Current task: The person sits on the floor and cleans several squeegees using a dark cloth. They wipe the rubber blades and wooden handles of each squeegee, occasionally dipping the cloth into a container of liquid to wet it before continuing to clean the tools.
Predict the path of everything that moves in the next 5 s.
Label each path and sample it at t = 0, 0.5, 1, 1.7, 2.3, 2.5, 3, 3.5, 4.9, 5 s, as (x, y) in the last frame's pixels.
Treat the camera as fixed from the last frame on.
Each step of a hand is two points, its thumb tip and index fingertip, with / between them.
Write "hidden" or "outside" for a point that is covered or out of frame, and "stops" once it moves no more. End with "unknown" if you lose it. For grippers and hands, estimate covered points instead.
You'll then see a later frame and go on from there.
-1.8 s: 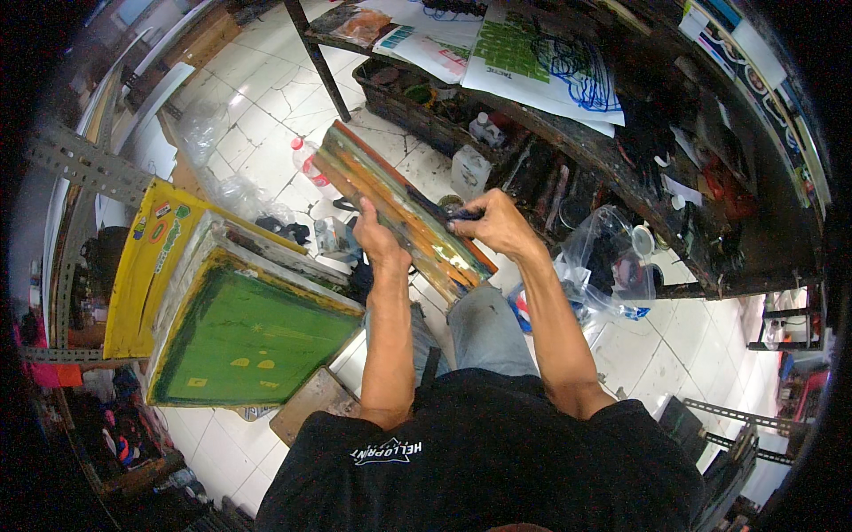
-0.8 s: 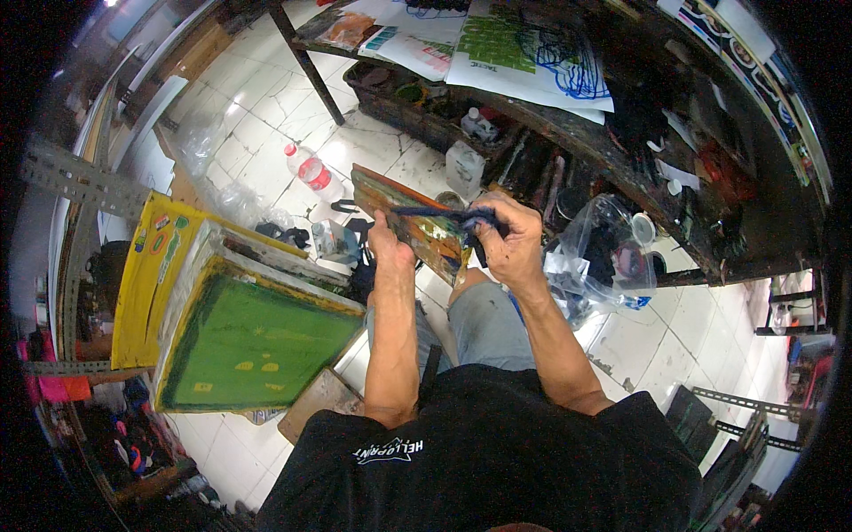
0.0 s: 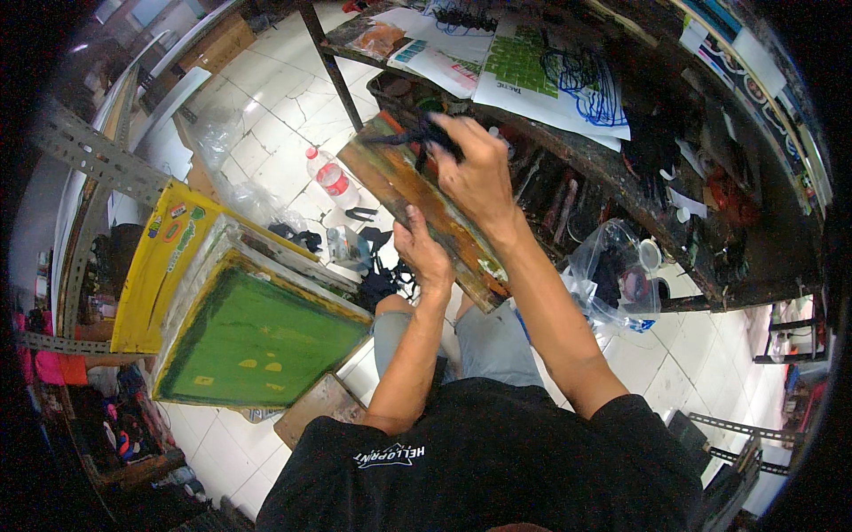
paint-stained wooden squeegee with orange blade: (426, 210) (428, 215) (419, 221) (445, 206) (447, 221) (439, 218) (426, 223) (433, 213) (447, 219) (448, 219)
dark cloth rag: (430, 136) (425, 167) (466, 242) (464, 172) (444, 161) (454, 193) (491, 265) (515, 273) (443, 116) (446, 115)
left hand: (409, 206)/(420, 208) (414, 212)/(423, 216) (398, 213)/(411, 209) (431, 201)/(438, 204) (434, 211)/(440, 217) (422, 210)/(431, 217) (400, 214)/(411, 211) (401, 201)/(414, 196) (424, 204)/(434, 212) (425, 204)/(435, 212)
right hand: (440, 147)/(437, 122) (448, 176)/(435, 162) (496, 249)/(489, 240) (468, 163)/(471, 150) (464, 159)/(450, 143) (478, 196)/(462, 181) (510, 270)/(496, 258) (512, 276)/(514, 267) (427, 117)/(436, 120) (427, 117)/(436, 119)

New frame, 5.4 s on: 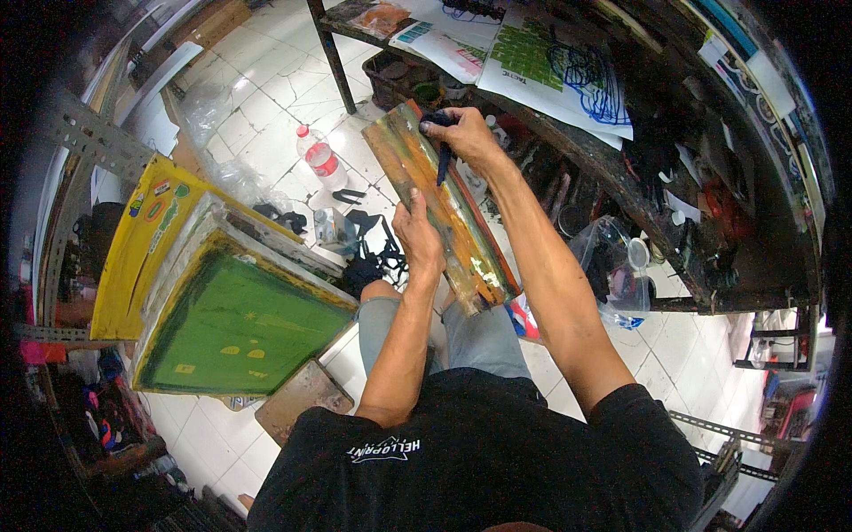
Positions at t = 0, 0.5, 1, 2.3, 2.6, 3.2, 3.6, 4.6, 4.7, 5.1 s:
paint-stained wooden squeegee with orange blade: (443, 205) (440, 210) (441, 213) (427, 218) (429, 220) (403, 233) (423, 226) (448, 230) (447, 229) (475, 238)
dark cloth rag: (441, 133) (449, 167) (457, 188) (504, 257) (518, 272) (619, 283) hidden hidden hidden hidden
left hand: (413, 191)/(427, 199) (411, 196)/(420, 194) (406, 198)/(421, 196) (384, 200)/(398, 194) (382, 202)/(396, 195) (399, 193)/(424, 189) (428, 193)/(456, 192) (452, 193)/(487, 186) (454, 190)/(489, 186) (410, 230)/(429, 234)
right hand: (424, 129)/(430, 131) (438, 159)/(439, 161) (452, 185)/(453, 188) (496, 263)/(496, 262) (510, 279)/(509, 278) (617, 305)/(622, 283) (599, 277)/(608, 264) (465, 300)/(469, 273) (464, 299)/(469, 272) (486, 297)/(487, 281)

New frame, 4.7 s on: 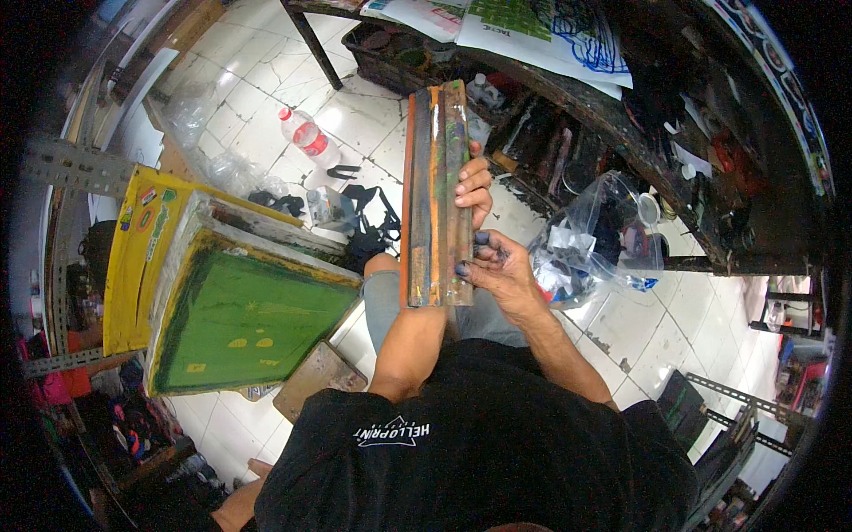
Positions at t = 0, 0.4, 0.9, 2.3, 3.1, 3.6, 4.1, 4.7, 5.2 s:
paint-stained wooden squeegee with orange blade: (437, 196) (470, 202) (531, 164) (570, 169) (570, 169) (570, 169) (570, 169) hidden hidden
clear plastic bag of used rags: (594, 246) (594, 246) (594, 246) (593, 246) (675, 350) (676, 310) (667, 303) stops
left hand: (441, 154)/(478, 145) (405, 200)/(425, 202) (376, 262)/(374, 259) (578, 212)/(566, 202) (672, 329)/(670, 329) (670, 291)/(669, 286) (678, 450)/(694, 450) (522, 378)/(532, 379) (406, 284)/(396, 266)
right hand: (462, 268)/(465, 239) (487, 263)/(488, 246) (534, 193)/(537, 189) (645, 249)/(646, 249) (738, 338)/(734, 336) (725, 319)/(721, 320) (718, 309)/(723, 308) (755, 308)/(765, 308) (653, 235)/(666, 212)

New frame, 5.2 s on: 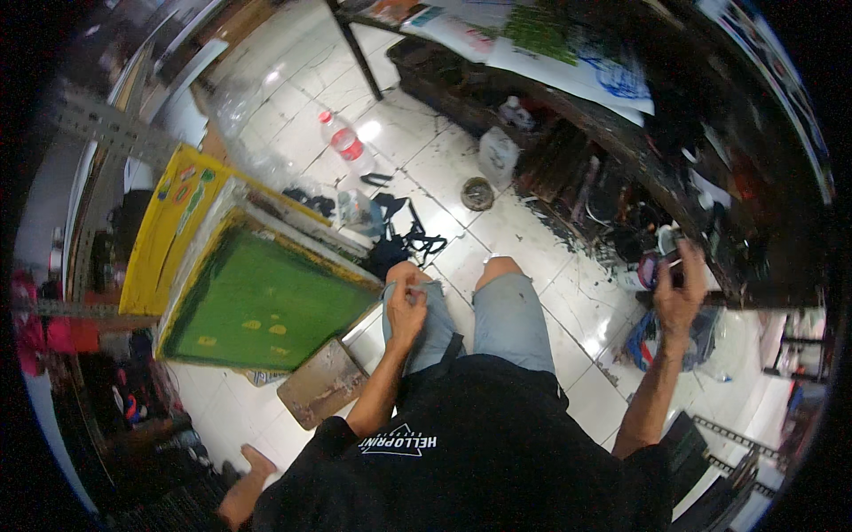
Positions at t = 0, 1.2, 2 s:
clear plastic bottle with red cap and label: (345, 142) (348, 141) (440, 224)
left hand: (421, 293)/(414, 274) (367, 139)/(338, 142) (475, 237)/(428, 203)
right hand: (666, 263)/(680, 240) (568, 286)/(572, 265) (454, 203)/(461, 183)

